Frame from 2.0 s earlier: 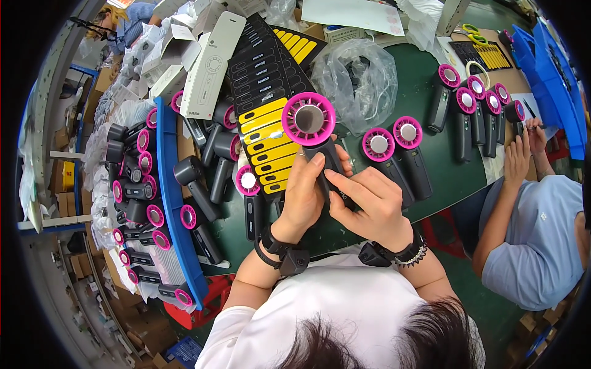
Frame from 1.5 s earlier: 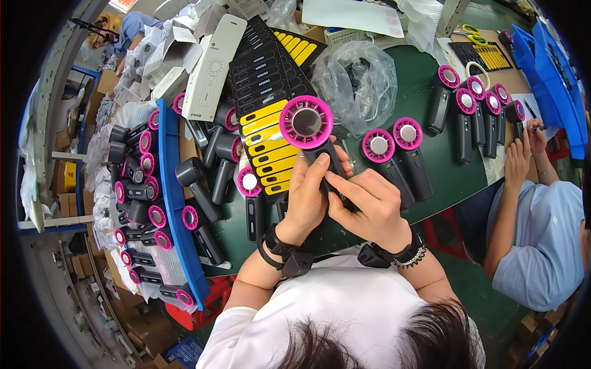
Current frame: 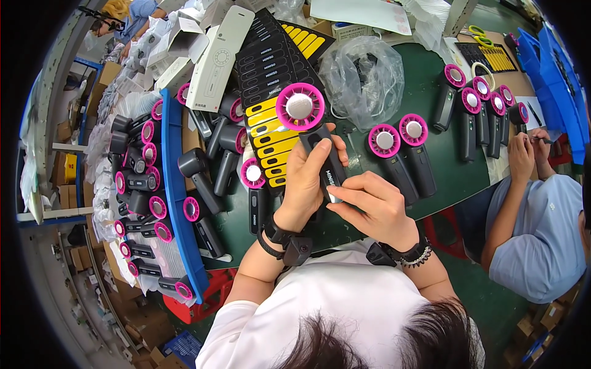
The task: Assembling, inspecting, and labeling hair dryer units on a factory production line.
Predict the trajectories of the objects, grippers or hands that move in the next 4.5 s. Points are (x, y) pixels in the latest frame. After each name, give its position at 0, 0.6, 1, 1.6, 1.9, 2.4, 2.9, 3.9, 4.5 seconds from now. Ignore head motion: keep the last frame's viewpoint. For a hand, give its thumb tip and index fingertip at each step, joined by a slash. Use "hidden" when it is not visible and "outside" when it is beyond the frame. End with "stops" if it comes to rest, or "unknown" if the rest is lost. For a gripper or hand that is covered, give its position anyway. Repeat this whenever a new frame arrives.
black handheld dryer with pink ring: (313, 140) (321, 142) (326, 144) (325, 132) (348, 143) (343, 137) (342, 140) (326, 140) (330, 145)
left hand: (324, 140)/(331, 125) (342, 160)/(338, 127) (346, 176)/(344, 129) (344, 175)/(346, 125) (359, 165)/(362, 134) (354, 156)/(357, 127) (354, 158)/(357, 131) (341, 160)/(343, 130) (341, 160)/(346, 133)
right hand: (334, 206)/(334, 189) (340, 209)/(345, 195) (345, 212)/(350, 201) (345, 206)/(348, 197) (361, 208)/(364, 202) (360, 202)/(362, 196) (357, 205)/(360, 199) (343, 209)/(345, 201) (345, 214)/(347, 205)

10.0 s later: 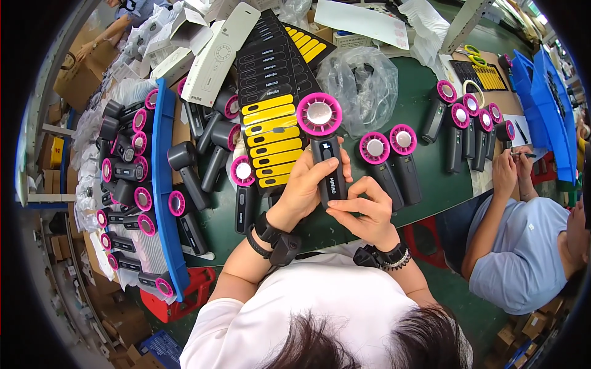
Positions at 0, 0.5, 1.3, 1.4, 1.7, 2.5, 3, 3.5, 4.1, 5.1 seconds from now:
black handheld dryer with pink ring: (325, 146) (327, 149) (324, 144) (318, 143) (318, 141) (332, 152) (345, 154) (351, 162) (359, 166) (211, 156)
left hand: (334, 157)/(341, 140) (334, 162)/(341, 139) (335, 178)/(341, 134) (332, 176)/(335, 132) (320, 164)/(334, 133) (321, 152)/(348, 147) (342, 166)/(342, 145) (356, 164)/(365, 149) (357, 192)/(356, 179) (214, 170)/(224, 151)
right hand: (330, 211)/(333, 203) (332, 213)/(336, 204) (333, 211)/(337, 203) (335, 212)/(337, 203) (347, 195)/(339, 183) (342, 164)/(356, 120) (350, 155)/(359, 121) (367, 155)/(379, 116) (393, 160)/(399, 116) (349, 195)/(344, 184)

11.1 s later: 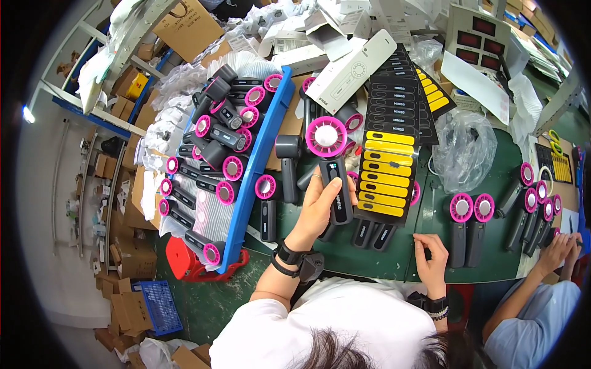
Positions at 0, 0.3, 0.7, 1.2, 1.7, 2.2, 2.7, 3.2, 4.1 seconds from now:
black handheld dryer with pink ring: (331, 167) (326, 167) (255, 170) (198, 206) (212, 205) stops
black and yellow label sheet: (390, 143) (390, 143) (390, 143) (390, 143) (390, 143) (390, 143) (388, 145) (396, 173) (393, 196)
black oblong label sticker: hidden hidden hidden hidden hidden (388, 127) (388, 127) (400, 161) (404, 175)
left hand: (337, 179)/(342, 165) (335, 180)/(335, 168) (262, 179)/(266, 166) (200, 205)/(202, 206) (217, 205)/(218, 207) (209, 206)/(204, 210) (362, 147)/(357, 133) (384, 166)/(389, 163) (385, 187)/(387, 188)
right hand: (420, 242)/(418, 237) (421, 242)/(418, 236) (422, 242)/(419, 236) (424, 238)/(421, 233) (424, 241)/(421, 236) (418, 241)/(417, 232) (403, 211)/(413, 182) (423, 202)/(423, 183) (407, 192)/(410, 188)

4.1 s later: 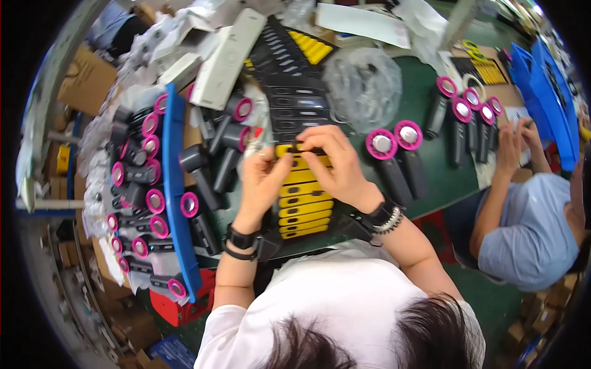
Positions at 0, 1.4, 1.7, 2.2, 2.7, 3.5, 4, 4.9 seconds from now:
black handheld dryer with pink ring: (391, 166) (373, 166) (338, 142) (307, 133) (296, 128) (318, 133) (307, 134) (307, 141)
black and yellow label sheet: (303, 161) (265, 139) stops
black oblong label sticker: (300, 137) (399, 178) (391, 172) (391, 162) (394, 163) (347, 149) (347, 160) (318, 160)
left hand: (288, 157)/(291, 157) (376, 180)/(376, 165) (348, 159)/(347, 128) (281, 139)/(321, 113) (265, 140)/(313, 113) (342, 154)/(324, 121) (316, 144)/(313, 125) (282, 136)/(315, 123)
right hand: (308, 152)/(308, 147) (373, 195)/(398, 165) (366, 187)/(386, 156) (385, 180)/(387, 156) (390, 182)/(390, 161) (354, 168)/(353, 155) (353, 179)/(352, 161) (328, 186)/(323, 168)

